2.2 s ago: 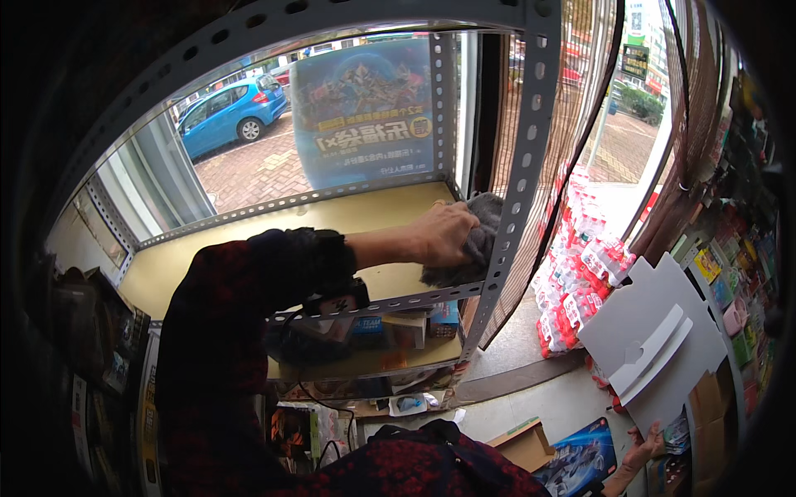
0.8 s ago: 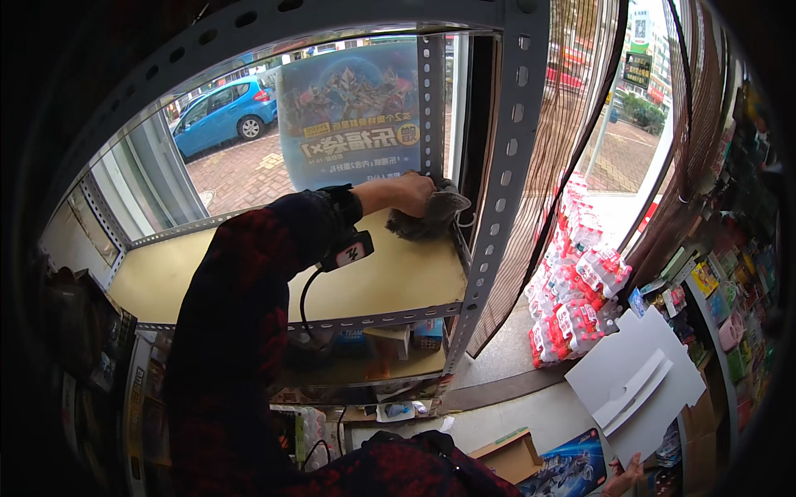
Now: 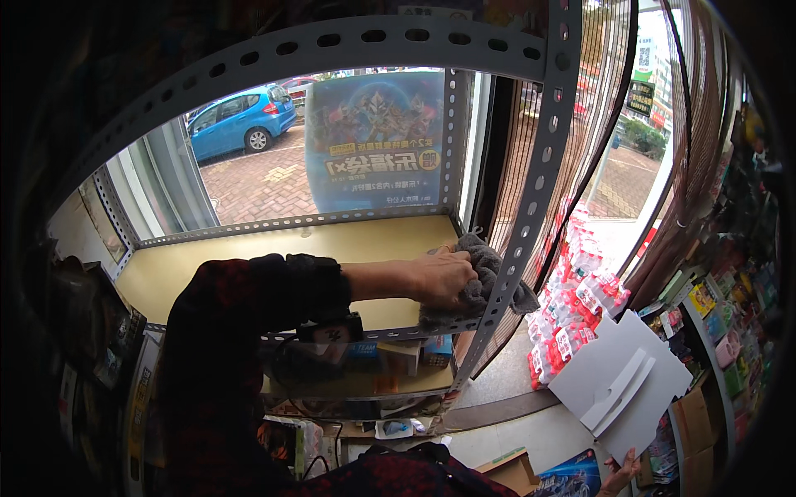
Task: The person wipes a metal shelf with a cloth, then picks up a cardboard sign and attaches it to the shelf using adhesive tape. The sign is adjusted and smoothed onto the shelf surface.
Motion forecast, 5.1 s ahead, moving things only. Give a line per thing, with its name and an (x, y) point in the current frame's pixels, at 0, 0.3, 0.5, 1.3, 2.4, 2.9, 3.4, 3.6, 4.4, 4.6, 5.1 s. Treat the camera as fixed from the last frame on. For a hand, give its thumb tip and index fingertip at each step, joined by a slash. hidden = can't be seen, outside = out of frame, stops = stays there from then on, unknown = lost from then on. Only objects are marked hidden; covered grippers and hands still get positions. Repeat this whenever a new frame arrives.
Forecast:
gray cloth: (476, 280) (458, 241) (460, 239) (492, 168) (465, 286) (277, 240) (416, 232) (440, 253) (438, 294) (414, 296) (444, 165)
printed cardboard sign with white back: (619, 385) (617, 391) (616, 390) (616, 390) (595, 381) (588, 362) (586, 380) (589, 380) (574, 375) (590, 396) (604, 404)
left hand: (465, 312)/(464, 295) (445, 250)/(440, 234) (452, 245)/(441, 230) (497, 158)/(496, 163) (458, 302)/(478, 283) (262, 242)/(258, 239) (407, 236)/(395, 232) (445, 251)/(443, 235) (387, 313)/(429, 308) (361, 309)/(397, 311) (421, 167)/(432, 160)
right hand: (629, 445)/(628, 442) (632, 449)/(626, 448) (633, 448)/(624, 449) (633, 446)/(625, 447) (605, 435)/(613, 425) (609, 417)/(616, 407) (611, 418)/(611, 414) (616, 423)/(612, 422) (609, 417)/(601, 418) (617, 441)/(609, 441) (625, 452)/(617, 452)

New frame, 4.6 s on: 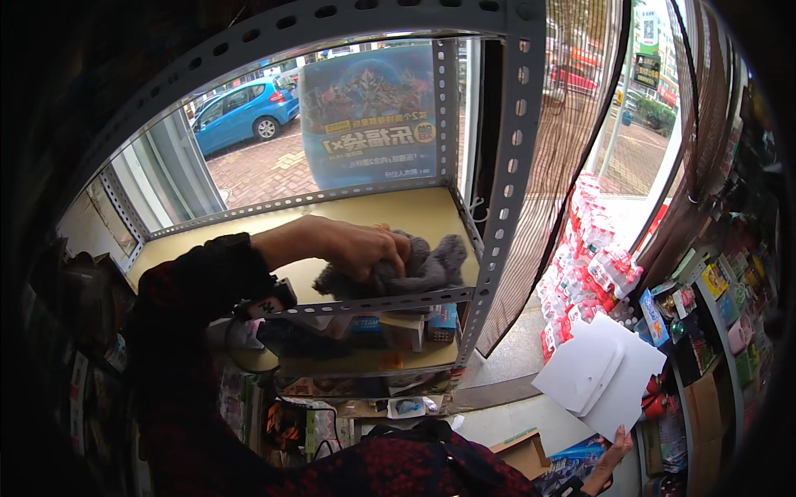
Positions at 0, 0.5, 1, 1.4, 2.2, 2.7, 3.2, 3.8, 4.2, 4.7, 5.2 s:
gray cloth: (410, 267) (433, 134) (332, 234) (402, 169) (284, 411) (334, 425) (323, 425) (329, 357) (373, 316) (420, 315) (454, 307)
printed cardboard sign with white back: (599, 375) (613, 385) (587, 359) (564, 361) (547, 445) (560, 407) (354, 244) (405, 171) (420, 169) (454, 164) (475, 153)
left hand: (357, 282)/(394, 283) (410, 138)/(421, 130) (316, 235)/(323, 234) (378, 155)/(396, 164) (268, 414)/(274, 401) (324, 411)/(320, 414) (306, 402)/(317, 385) (327, 302)/(330, 271) (436, 235)/(409, 226) (447, 234)/(404, 237) (474, 245)/(462, 237)
right hand: (625, 425)/(617, 424) (633, 437)/(625, 436) (617, 405)/(610, 406) (587, 396)/(580, 400) (552, 470)/(549, 473) (613, 442)/(600, 448) (476, 346)/(476, 319) (428, 288)/(448, 261) (441, 288)/(456, 262) (517, 252)/(514, 246) (488, 204)/(482, 198)

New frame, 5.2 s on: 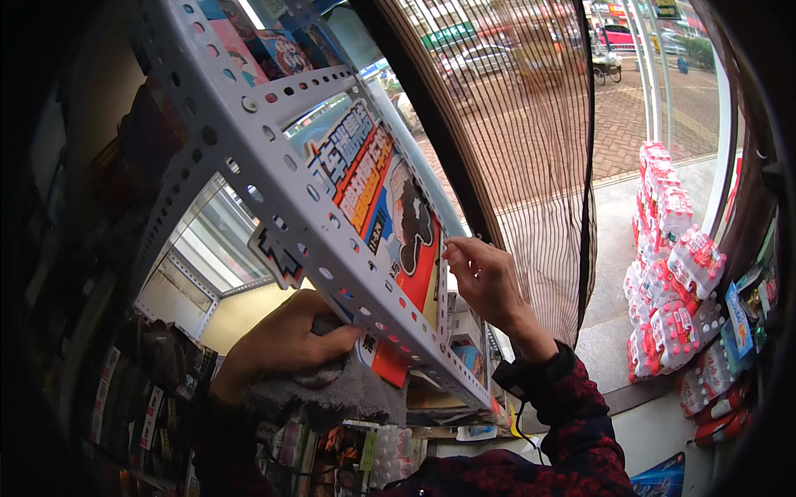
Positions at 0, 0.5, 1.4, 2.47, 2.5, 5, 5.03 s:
gray cloth: (336, 390) (327, 409) (349, 420) (287, 306) stops
printed cardboard sign with white back: (372, 224) (372, 225) (378, 231) (382, 227) (380, 225) (365, 247) (365, 246)
left hand: (363, 332)/(371, 317) (350, 376)/(346, 334) (391, 369)/(384, 311) (323, 271)/(333, 248) (328, 273)/(337, 252) (369, 358)/(376, 325) (369, 360)/(376, 323)
right hand: (451, 254)/(449, 245) (461, 283)/(458, 273) (473, 307)/(471, 295) (405, 320)/(421, 327) (402, 321)/(417, 327) (393, 371)/(426, 289) (393, 371)/(426, 289)

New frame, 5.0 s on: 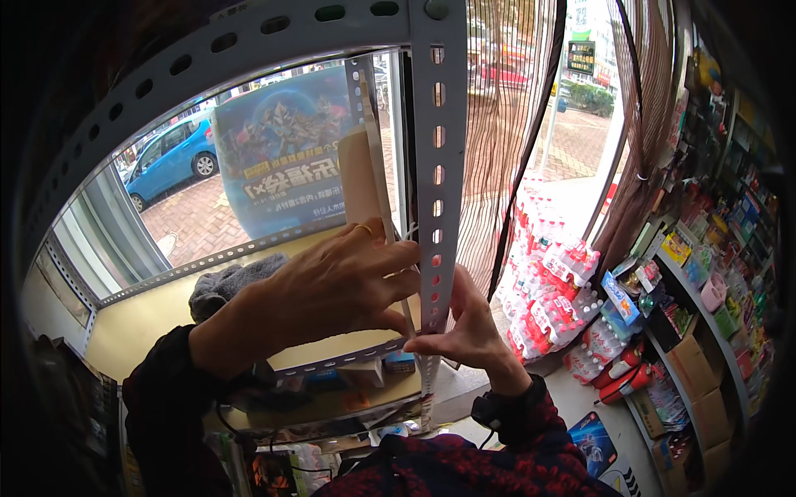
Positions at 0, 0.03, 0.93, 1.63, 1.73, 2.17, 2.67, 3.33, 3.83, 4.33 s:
printed cardboard sign with white back: (377, 211) (376, 211) (396, 191) (398, 219) (407, 220) (441, 250) (536, 397) (526, 456) (543, 450) (569, 389)
left hand: (404, 330)/(402, 293) (405, 332)/(401, 291) (355, 288)/(365, 267) (293, 208)/(300, 177) (308, 199)/(316, 173) (306, 227)/(333, 205) (370, 423)/(392, 408) (442, 478)/(468, 456) (467, 471)/(494, 458) (526, 469)/(557, 449)
right hand: (404, 349)/(429, 258) (404, 349)/(428, 258) (430, 344)/(441, 323) (469, 389)/(482, 380) (454, 398)/(472, 392) (543, 375)/(539, 361) (526, 390)/(531, 368) (586, 398)/(567, 364) (597, 408)/(579, 374) (545, 456)/(568, 434)

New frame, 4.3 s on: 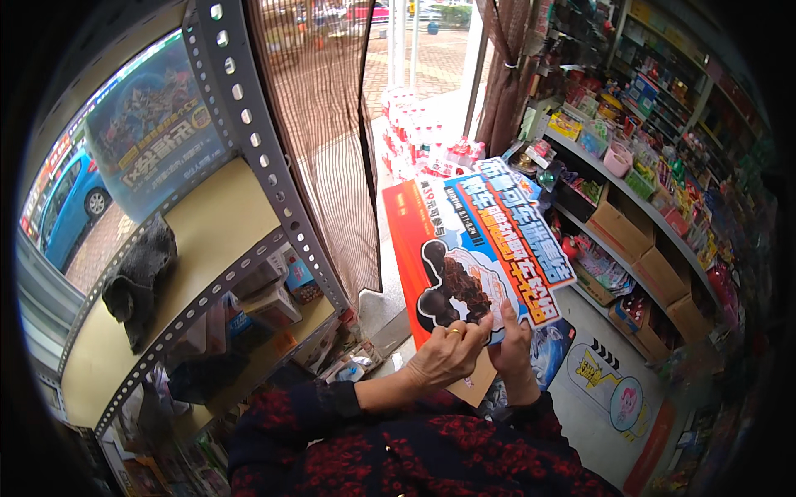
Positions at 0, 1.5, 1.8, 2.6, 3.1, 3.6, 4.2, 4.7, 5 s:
printed cardboard sign with white back: (475, 255) (154, 358) (96, 296) (236, 114) (227, 102) (236, 103) (250, 98) (231, 103) (233, 103)
left hand: (468, 348)/(488, 316) (167, 495)/(158, 476) (120, 426)/(113, 394) (269, 156)/(218, 135) (321, 139)/(245, 112) (321, 171)/(265, 132) (326, 176)/(282, 136) (308, 172)/(262, 136) (319, 172)/(267, 138)
right hand: (485, 332)/(497, 302) (405, 255)/(387, 261) (366, 205)/(353, 218) (319, 152)/(310, 161) (294, 70)/(289, 36) (262, 44)/outside (301, 49)/outside (258, 51)/outside (247, 53)/outside

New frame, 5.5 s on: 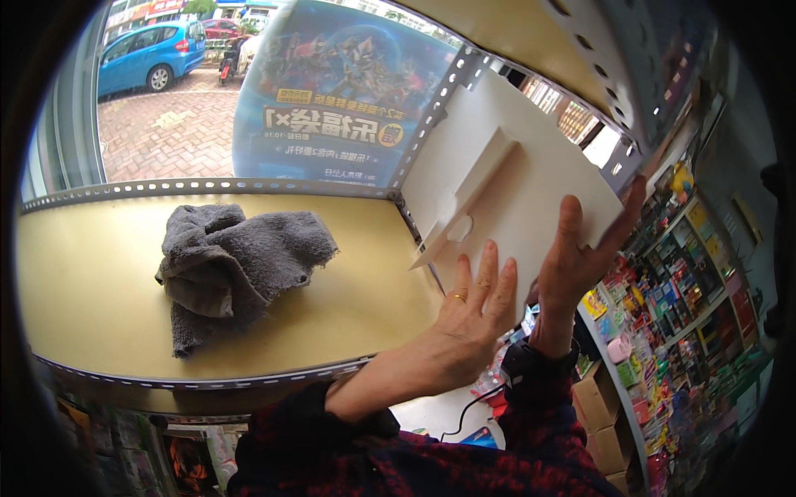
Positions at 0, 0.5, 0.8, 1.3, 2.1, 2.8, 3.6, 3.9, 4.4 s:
printed cardboard sign with white back: (504, 199) (509, 199) (499, 209) (484, 202) (472, 198) (534, 213) (530, 207) (537, 209) (542, 212)
left hand: (498, 343)/(514, 265) (489, 337)/(502, 265) (477, 332)/(490, 261) (440, 359)/(426, 290) (434, 360)/(420, 328) (504, 321)/(468, 308) (491, 290)/(470, 306) (504, 302)/(456, 297) (510, 295)/(466, 289)
right hand: (575, 198)/(638, 177) (562, 248)/(561, 204) (558, 230)/(538, 197) (537, 114)/(509, 76) (537, 98)/(492, 82) (608, 125)/(536, 126) (604, 122)/(533, 120) (603, 121)/(542, 119) (597, 118)/(542, 118)

